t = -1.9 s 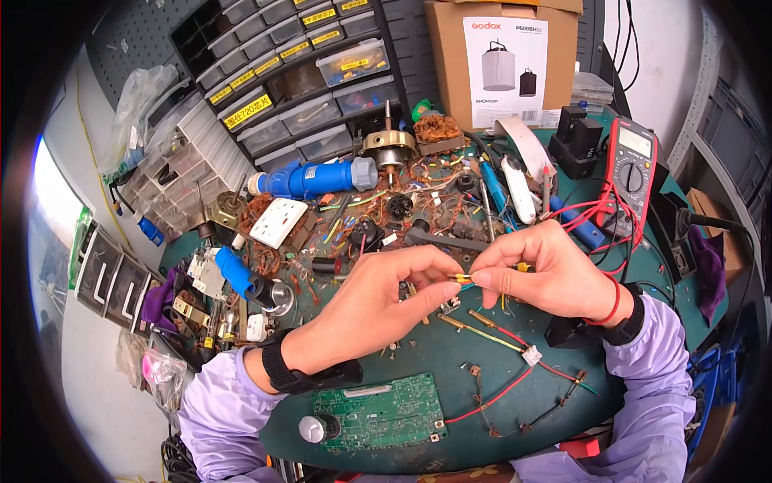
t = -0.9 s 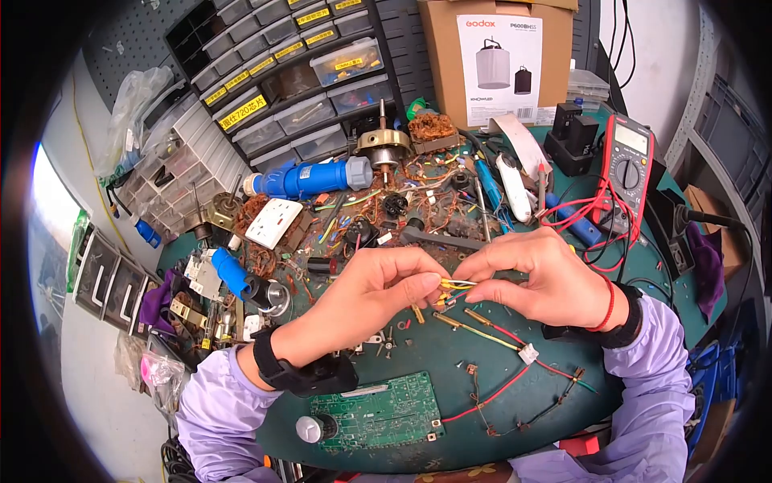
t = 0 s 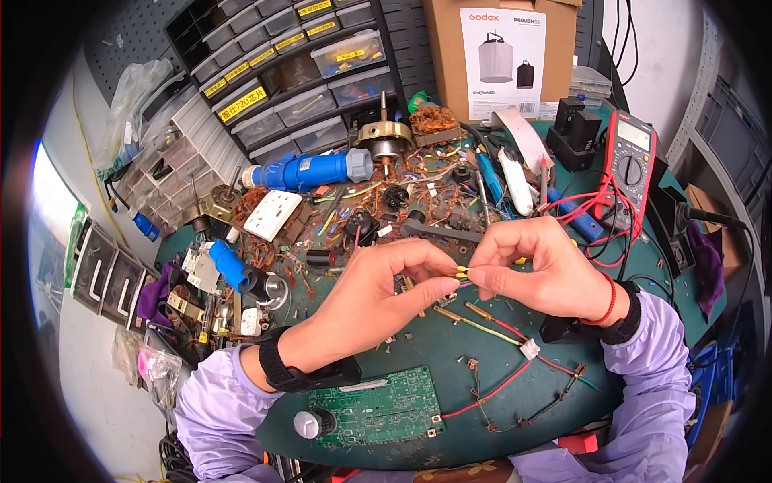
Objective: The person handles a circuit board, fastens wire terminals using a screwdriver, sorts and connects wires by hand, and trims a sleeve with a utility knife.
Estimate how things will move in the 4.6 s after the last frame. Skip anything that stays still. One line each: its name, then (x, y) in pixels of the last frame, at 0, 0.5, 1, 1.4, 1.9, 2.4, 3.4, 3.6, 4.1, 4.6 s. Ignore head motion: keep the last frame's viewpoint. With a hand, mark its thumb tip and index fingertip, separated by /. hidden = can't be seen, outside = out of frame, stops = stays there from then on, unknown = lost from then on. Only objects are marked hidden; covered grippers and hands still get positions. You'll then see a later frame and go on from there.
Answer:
bundle of thin multicolored wires with yellow terminals: (463, 280) (461, 280) (467, 286) (481, 278) (485, 265) (485, 258) (486, 257) (487, 264) stops
left hand: (452, 288)/(453, 276) (450, 278)/(449, 275) (452, 278)/(451, 276) (452, 271)/(449, 266) (456, 267)/(458, 257) (460, 295)/(455, 287) (454, 294)/(448, 286) (451, 291)/(446, 287) (447, 288)/(440, 285) (453, 296)/(460, 265)
right hand: (478, 280)/(477, 283) (471, 281)/(470, 280) (476, 286)/(473, 283) (477, 265)/(476, 268) (481, 242)/(483, 245) (488, 231)/(483, 235) (490, 223)/(483, 230) (484, 237)/(477, 232) (482, 244)/(473, 221) (484, 244)/(471, 219)

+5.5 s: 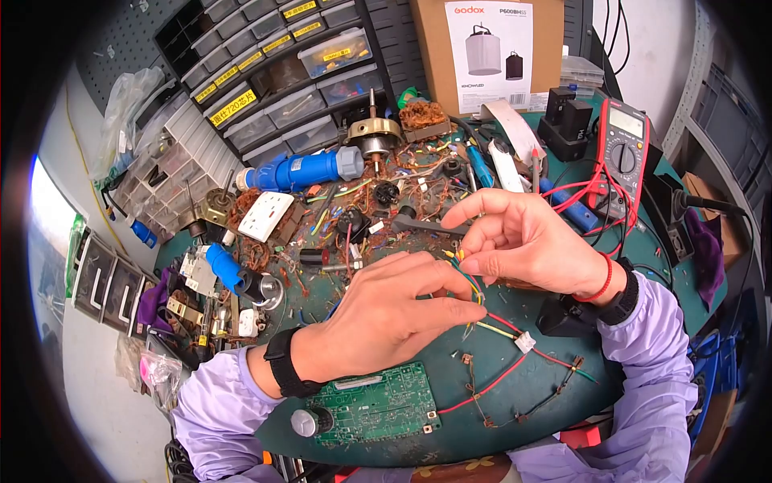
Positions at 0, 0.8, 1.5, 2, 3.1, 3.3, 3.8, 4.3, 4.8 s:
bundle of thin multicolored wires with yellow terminals: (473, 286) (459, 307) (454, 320) (432, 309) (421, 287) (419, 287) (417, 289) (420, 295) (419, 265)
left hand: (449, 323)/(476, 311) (453, 287)/(456, 289) (459, 300)/(453, 303) (450, 294)/(440, 297) (432, 293)/(428, 286) (429, 290)/(426, 286) (447, 292)/(451, 285) (442, 273)/(450, 290) (442, 278)/(437, 270)
right hand: (465, 265)/(444, 226) (464, 272)/(447, 260) (463, 283)/(459, 276) (463, 277)/(469, 269) (472, 273)/(471, 267) (463, 274)/(464, 265) (467, 281)/(469, 272) (473, 271)/(470, 261) (471, 259)/(473, 250)

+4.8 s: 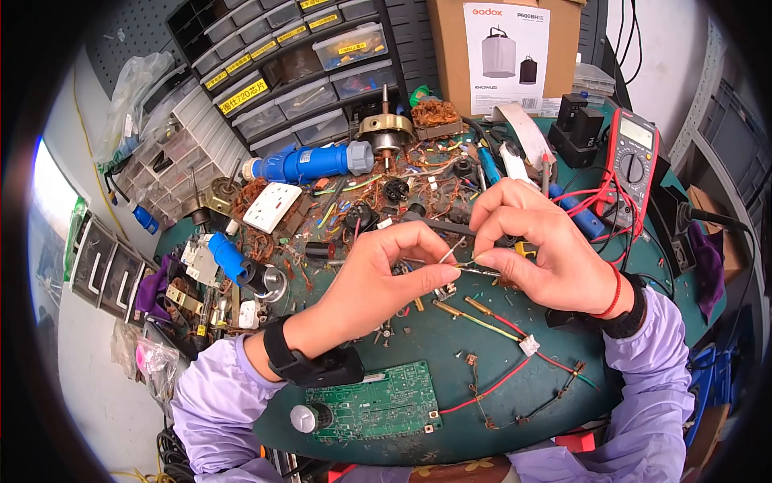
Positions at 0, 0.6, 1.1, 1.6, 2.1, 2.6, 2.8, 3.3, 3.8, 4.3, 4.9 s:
bundle of thin multicolored wires with yellow terminals: (432, 263) (420, 262) (431, 265) (429, 278) (428, 277) (428, 277) (428, 278) (426, 281) (440, 291) (429, 285) (425, 278)
left hand: (454, 277)/(449, 269) (444, 268)/(438, 259) (454, 277)/(448, 265) (457, 288)/(453, 277) (459, 282)/(456, 285) (458, 282)/(456, 285) (459, 285)/(456, 285) (453, 286)/(450, 281) (455, 282)/(458, 288) (449, 287)/(450, 284) (452, 282)/(447, 282)
right hand: (484, 260)/(488, 251) (482, 255)/(481, 240) (486, 268)/(486, 259) (479, 273)/(475, 250) (481, 266)/(483, 257) (482, 270)/(479, 261) (485, 271)/(483, 264) (483, 276)/(481, 262) (482, 271)/(480, 260) (483, 277)/(488, 270) (483, 262)/(481, 246)

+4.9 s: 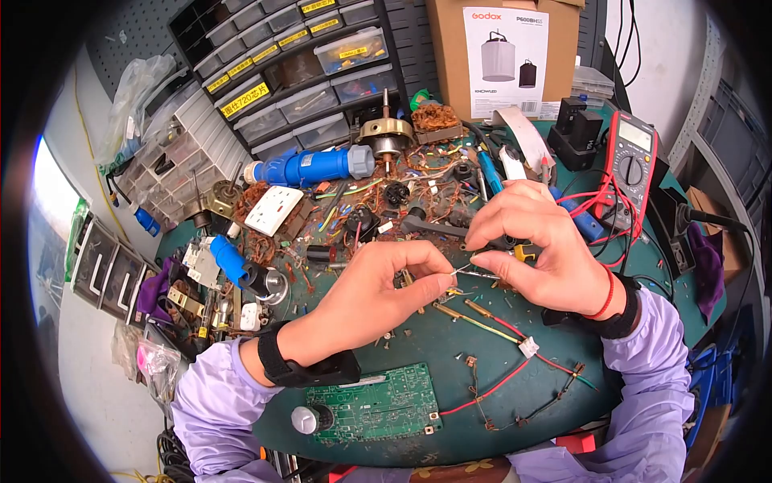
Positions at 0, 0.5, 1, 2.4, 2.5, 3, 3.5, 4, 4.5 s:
bundle of thin multicolored wires with yellow terminals: (425, 280) (429, 282) (424, 267) (420, 265) (421, 266) (425, 278) (425, 282) (423, 279) (418, 262)
left hand: (451, 284)/(446, 284) (456, 287)/(455, 285) (443, 259)/(446, 262) (448, 274)/(442, 268) (448, 276)/(444, 268) (447, 287)/(441, 280) (446, 294)/(440, 287) (446, 287)/(440, 278) (439, 266)/(438, 258)
right hand: (482, 264)/(479, 249) (482, 276)/(484, 265) (479, 274)/(480, 256) (479, 265)/(479, 253) (479, 267)/(480, 257) (478, 275)/(480, 265) (476, 279)/(479, 271) (471, 271)/(471, 245) (477, 241)/(473, 215)

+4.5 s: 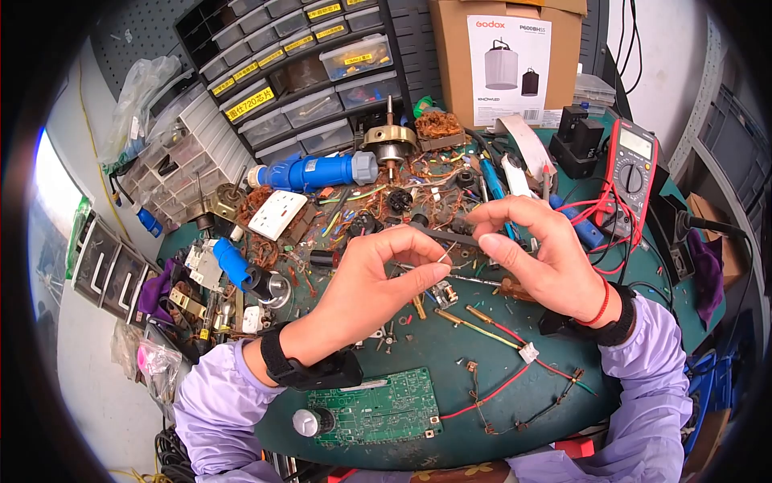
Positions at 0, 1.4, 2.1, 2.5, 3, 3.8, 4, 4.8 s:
bundle of thin multicolored wires with yellow terminals: (421, 268) (464, 272) (469, 255) (473, 269) (472, 246) (465, 313) (464, 254) (464, 291)
left hand: (442, 272)/(441, 265) (463, 246)/(459, 210) (426, 224)/(438, 250) (445, 243)/(435, 271) (440, 238)/(434, 259) (451, 273)/(438, 292) (430, 239)/(430, 261) (422, 259)/(411, 269)
right hand: (479, 249)/(476, 223) (463, 289)/(473, 273) (482, 272)/(487, 265) (474, 290)/(483, 273) (474, 260)/(482, 240) (481, 341)/(479, 327) (480, 273)/(477, 292) (467, 297)/(470, 306)

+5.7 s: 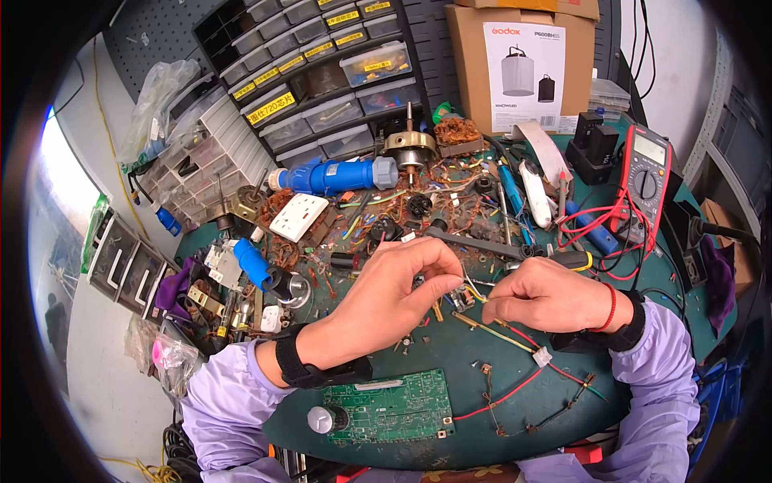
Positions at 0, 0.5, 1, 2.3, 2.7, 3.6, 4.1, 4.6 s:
bundle of thin multicolored wires with yellow terminals: (481, 297) (480, 295) (481, 295) (473, 260) (474, 260) (477, 248) stops
left hand: (457, 285)/(452, 280) (454, 288)/(447, 282) (448, 283)/(446, 277) (439, 247)/(437, 245) (445, 258)/(438, 253) (443, 250)/(441, 249) (446, 251)/(446, 250) (442, 261)/(438, 257)
right hand: (496, 310)/(490, 322) (498, 308)/(490, 320) (497, 305)/(505, 313) (479, 284)/(476, 301) (484, 267)/(487, 277) (496, 244)/(493, 279) stops

